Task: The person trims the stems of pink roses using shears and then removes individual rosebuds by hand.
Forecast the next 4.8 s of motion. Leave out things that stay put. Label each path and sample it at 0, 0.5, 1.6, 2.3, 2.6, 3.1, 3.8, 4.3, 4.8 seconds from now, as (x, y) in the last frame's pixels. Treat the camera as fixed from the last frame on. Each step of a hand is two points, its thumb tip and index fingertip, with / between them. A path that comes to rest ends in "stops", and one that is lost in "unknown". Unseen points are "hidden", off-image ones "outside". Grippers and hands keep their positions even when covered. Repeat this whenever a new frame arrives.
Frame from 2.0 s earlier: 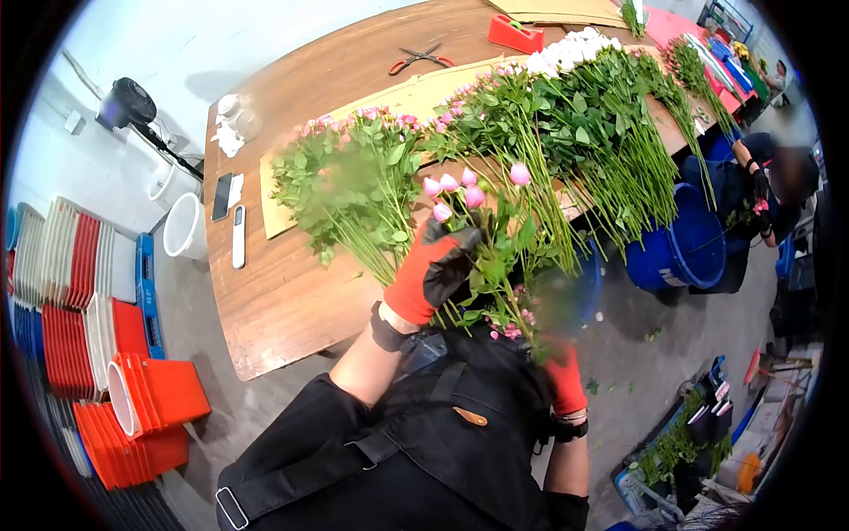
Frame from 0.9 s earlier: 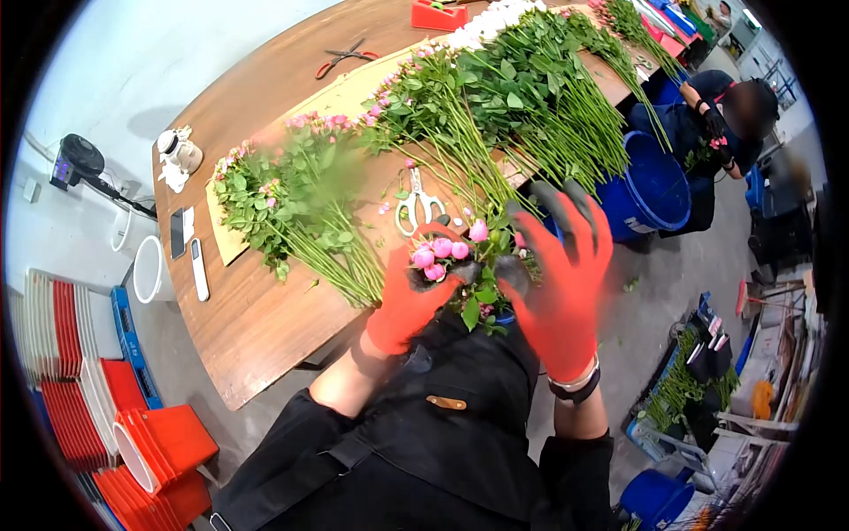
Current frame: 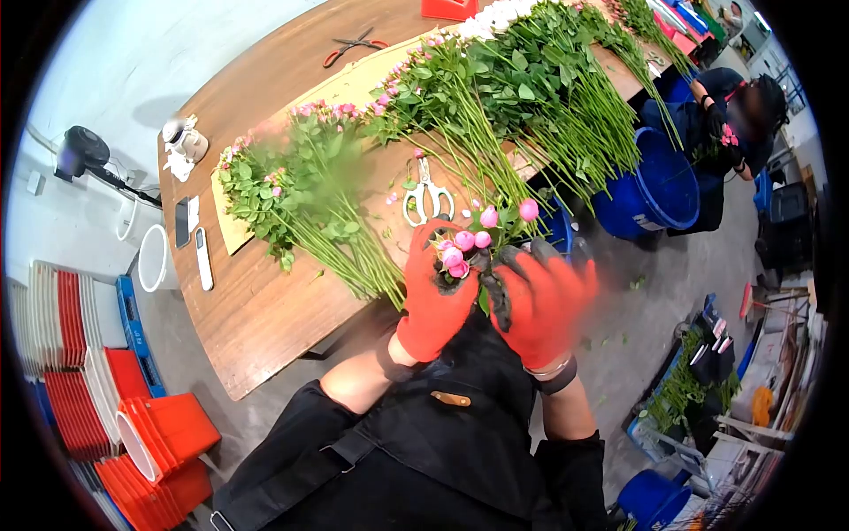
spray rose stem with small round pink buds: (480, 255) (403, 206) (394, 214) (363, 221) (372, 217) (411, 222) (371, 181) (335, 161) (300, 152)
left hand: (470, 264)/(466, 242) (374, 183)/(369, 155) (381, 207)/(372, 162) (346, 195)/(336, 163) (361, 189)/(347, 159) (385, 195)/(389, 174) (430, 245)/(439, 238) (386, 222)/(393, 218) (362, 218)/(369, 210)
right hand: (497, 286)/(502, 271) (506, 292)/(529, 249) (550, 310)/(561, 288) (511, 329)/(508, 304) (506, 320)/(502, 295) (505, 295)/(500, 296) (467, 273)/(475, 266) (480, 277)/(490, 260) (490, 299)/(496, 285)

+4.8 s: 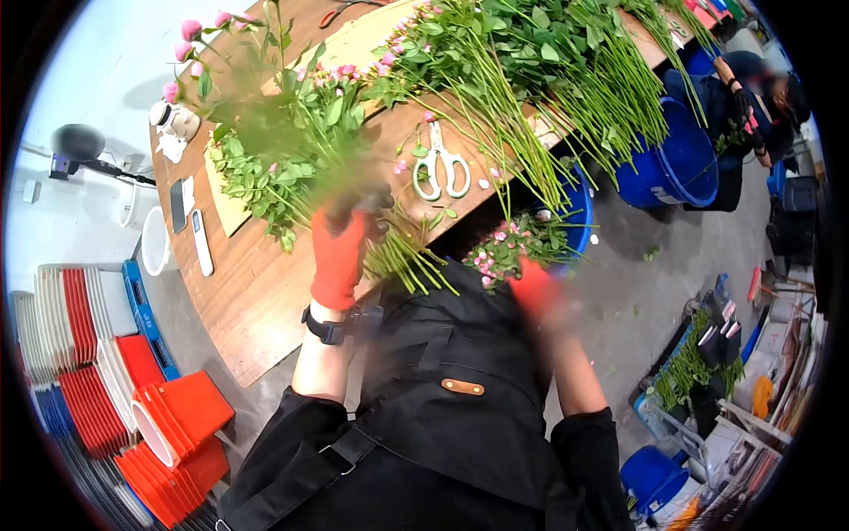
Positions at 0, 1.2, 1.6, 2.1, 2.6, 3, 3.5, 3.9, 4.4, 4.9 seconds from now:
spray rose stem with small round pink buds: (289, 126) (321, 122) (375, 131) (323, 110) (350, 99) (308, 169) (312, 167) (312, 167) hidden hidden
spray rose stem with open pink blooms: hidden hidden hidden hidden hidden hidden (484, 224) (398, 146) (442, 180) (440, 199)
shears with white and mint handles: (439, 161) (485, 284) (481, 290) (422, 194) (414, 180) stops
left hand: (366, 200)/(374, 189) (415, 211)/(429, 198) (427, 230)/(440, 221) (390, 221)/(401, 210) (415, 165)/(425, 150) (367, 223)/(370, 203) (352, 247)/(351, 231) (356, 216)/(356, 200) (424, 213)/(422, 187) (414, 210)/(409, 196)
right hand: (508, 278)/(514, 262) (492, 322)/(501, 272) (485, 321)/(491, 296) (429, 217)/(449, 190) (478, 258)/(483, 215) (534, 161)/(551, 129) (401, 218)/(405, 196) (486, 250)/(489, 239) (507, 313)/(521, 278) (517, 300)/(516, 271)

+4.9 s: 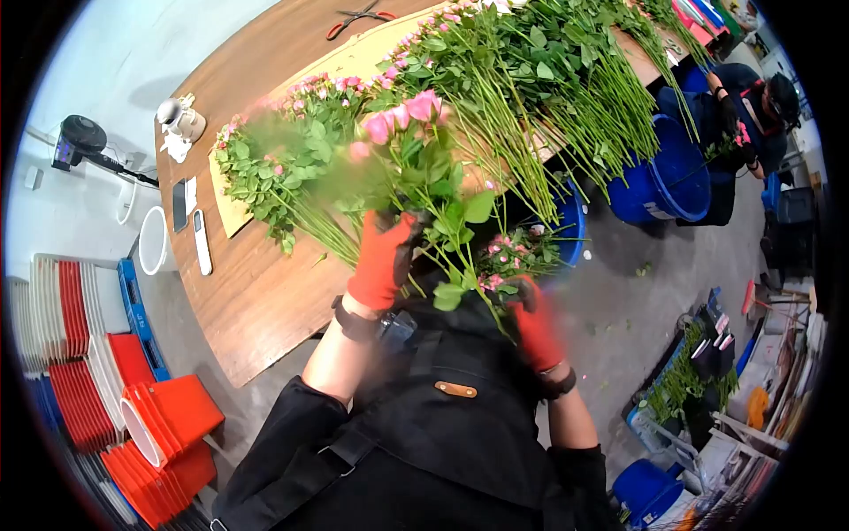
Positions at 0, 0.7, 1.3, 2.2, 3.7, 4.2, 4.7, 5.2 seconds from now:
spray rose stem with open pink blooms: (438, 206) (454, 205) (470, 215) (372, 208) (479, 226) (481, 221) (440, 201) (383, 171)
shears with white and mint handles: (414, 188) (414, 188) (414, 188) (416, 185) (532, 252) (557, 255) (592, 286) (596, 295)
left hand: (414, 213)/(409, 201) (441, 213)/(422, 192) (455, 228)/(446, 204) (382, 235)/(369, 217) (485, 270)/(480, 244) (476, 268)/(469, 236) (451, 240)/(444, 216) (404, 208)/(405, 194)
right hand: (509, 305)/(509, 278) (513, 307)/(525, 276) (484, 292)/(499, 260) (424, 211)/(436, 196) (508, 272)/(512, 214) (509, 263)/(524, 218) (528, 294)/(547, 255) (560, 308)/(581, 281)

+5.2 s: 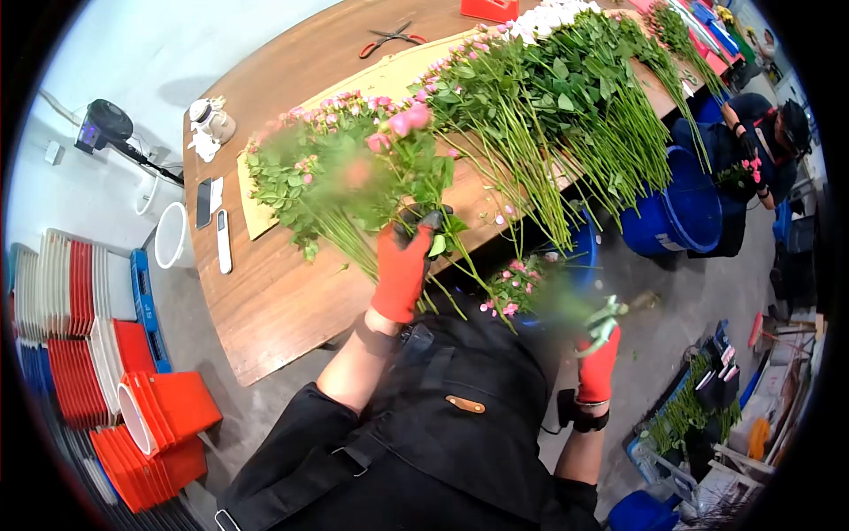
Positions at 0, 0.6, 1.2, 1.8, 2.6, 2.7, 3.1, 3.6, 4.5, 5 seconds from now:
spray rose stem with open pink blooms: (414, 189) (479, 237) (490, 244) (495, 245) (472, 241) (473, 243) (482, 248) (480, 249) (472, 261) (488, 231)
shears with white and mint handles: (604, 316) (545, 324) (547, 312) (545, 308) (572, 319) (572, 321) (578, 321) (585, 314) (575, 337) (585, 284)
left hand: (431, 224)/(432, 212) (473, 267)/(459, 242) (481, 272)/(477, 243) (484, 270)/(484, 245) (461, 271)/(458, 242) (462, 274)/(459, 242) (468, 281)/(473, 247) (464, 279)/(465, 245) (465, 284)/(475, 253) (476, 258)/(475, 238)
right hand: (569, 328)/(590, 304) (543, 363)/(537, 314) (552, 335)/(526, 313) (542, 338)/(525, 303) (539, 354)/(542, 321) (540, 358)/(543, 324) (551, 356)/(546, 331) (554, 361)/(552, 320) (554, 366)/(543, 330) (557, 326)/(555, 291)

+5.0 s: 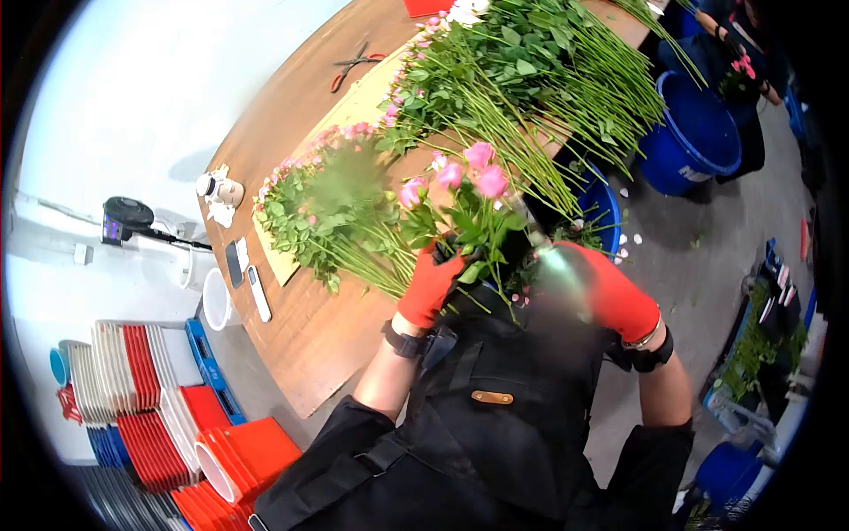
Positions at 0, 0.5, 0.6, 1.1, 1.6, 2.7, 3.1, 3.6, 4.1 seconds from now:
spray rose stem with open pink blooms: (471, 223) (528, 233) (529, 237) (525, 234) (526, 232) (526, 238) (534, 244) (524, 228) (481, 228)
shears with white and mint handles: (548, 255) (535, 296) (537, 294) (535, 287) (538, 296) (546, 291) (551, 291) (548, 296) (576, 288)
left hand: (464, 253)/(462, 233) (509, 271)/(505, 236) (511, 274)/(510, 238) (510, 270)/(510, 238) (516, 268)/(513, 237) (516, 270)/(517, 248) (519, 279)/(526, 254) (514, 265)/(512, 240) (476, 267)/(485, 242)
right hand: (553, 303)/(546, 266) (546, 320)/(524, 296) (547, 316)/(526, 303) (546, 310)/(531, 298) (549, 327)/(533, 296) (562, 316)/(547, 293) (565, 313)/(553, 291) (565, 329)/(544, 291) (583, 332)/(572, 280)

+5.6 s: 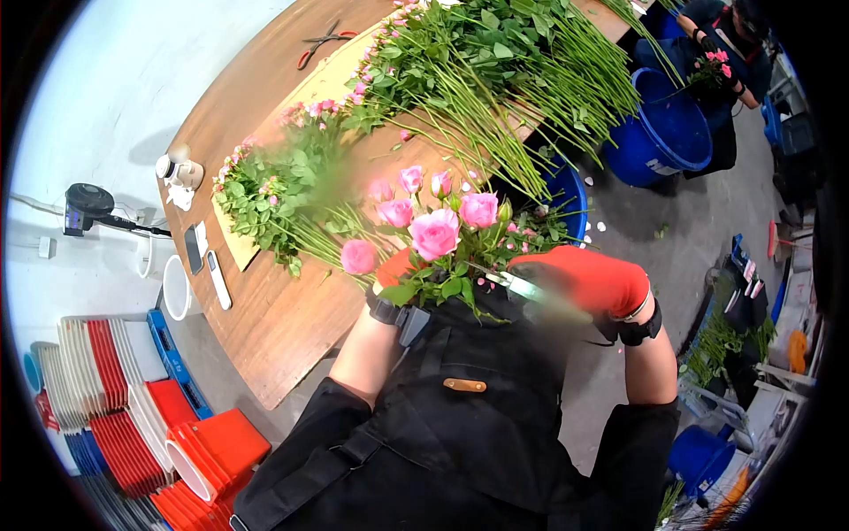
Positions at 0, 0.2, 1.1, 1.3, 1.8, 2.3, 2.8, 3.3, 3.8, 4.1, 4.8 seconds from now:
spray rose stem with open pink blooms: (440, 252) (438, 250) (439, 237) (442, 240) (442, 237) (436, 230) (438, 231) (407, 224) (444, 246) (465, 274) (469, 336)
shears with white and mint handles: (521, 287) (522, 287) (527, 285) (524, 279) (521, 276) (517, 274) (505, 273) (471, 213) (431, 180) stops
left hand: (432, 254)/(449, 226) (431, 252)/(448, 224) (427, 245)/(446, 225) (426, 246)/(446, 227) (431, 253)/(445, 222) (422, 252)/(439, 222) (432, 257)/(441, 224) (420, 255)/(429, 231) (437, 274)/(440, 246) (456, 303)/(462, 267) (466, 300)/(469, 267)
right hand: (536, 319)/(513, 284) (538, 319)/(517, 285) (549, 300)/(518, 290) (535, 290)/(511, 299) (531, 308)/(513, 280) (503, 309)/(526, 263) (492, 307)/(512, 271) (469, 232)/(484, 212) (455, 215)/(451, 189) (498, 263)/(481, 226) (484, 307)/(485, 276)

